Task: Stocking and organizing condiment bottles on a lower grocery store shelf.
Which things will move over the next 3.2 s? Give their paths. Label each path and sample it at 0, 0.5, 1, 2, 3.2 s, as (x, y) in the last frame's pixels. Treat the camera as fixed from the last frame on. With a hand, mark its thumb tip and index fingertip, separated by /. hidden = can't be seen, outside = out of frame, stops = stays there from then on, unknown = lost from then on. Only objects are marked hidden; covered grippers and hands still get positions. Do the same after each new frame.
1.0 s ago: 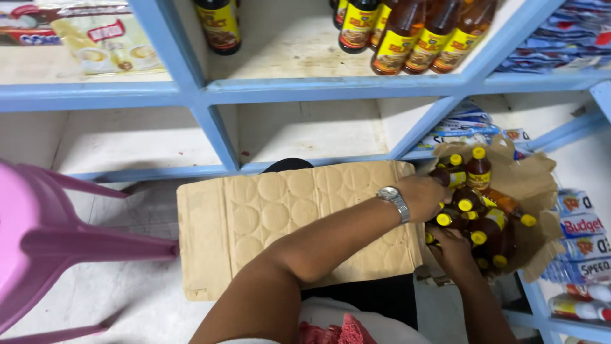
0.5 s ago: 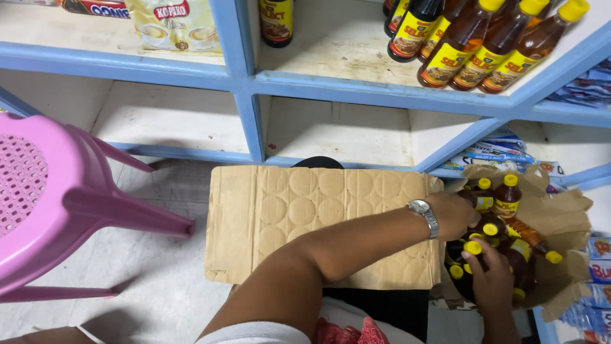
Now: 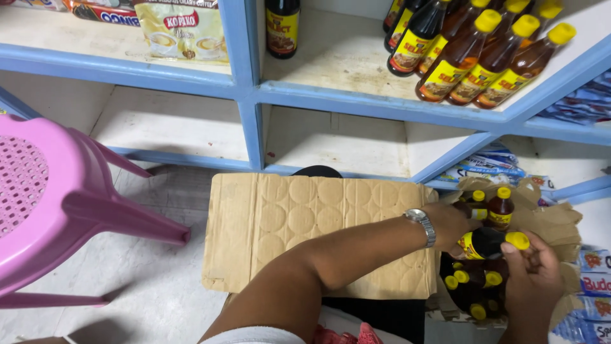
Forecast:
dark sauce bottle with yellow cap and label: (487, 245) (509, 227) (512, 212) (468, 111) (421, 46)
left hand: (461, 259)/(480, 226) (488, 249)/(499, 218) (494, 243)/(499, 199) (445, 147)/(448, 98) (404, 79)/(403, 38)
right hand: (506, 247)/(518, 235) (520, 239)/(559, 224) (502, 229)/(528, 222) (460, 133)/(483, 112) (402, 90)/(440, 52)

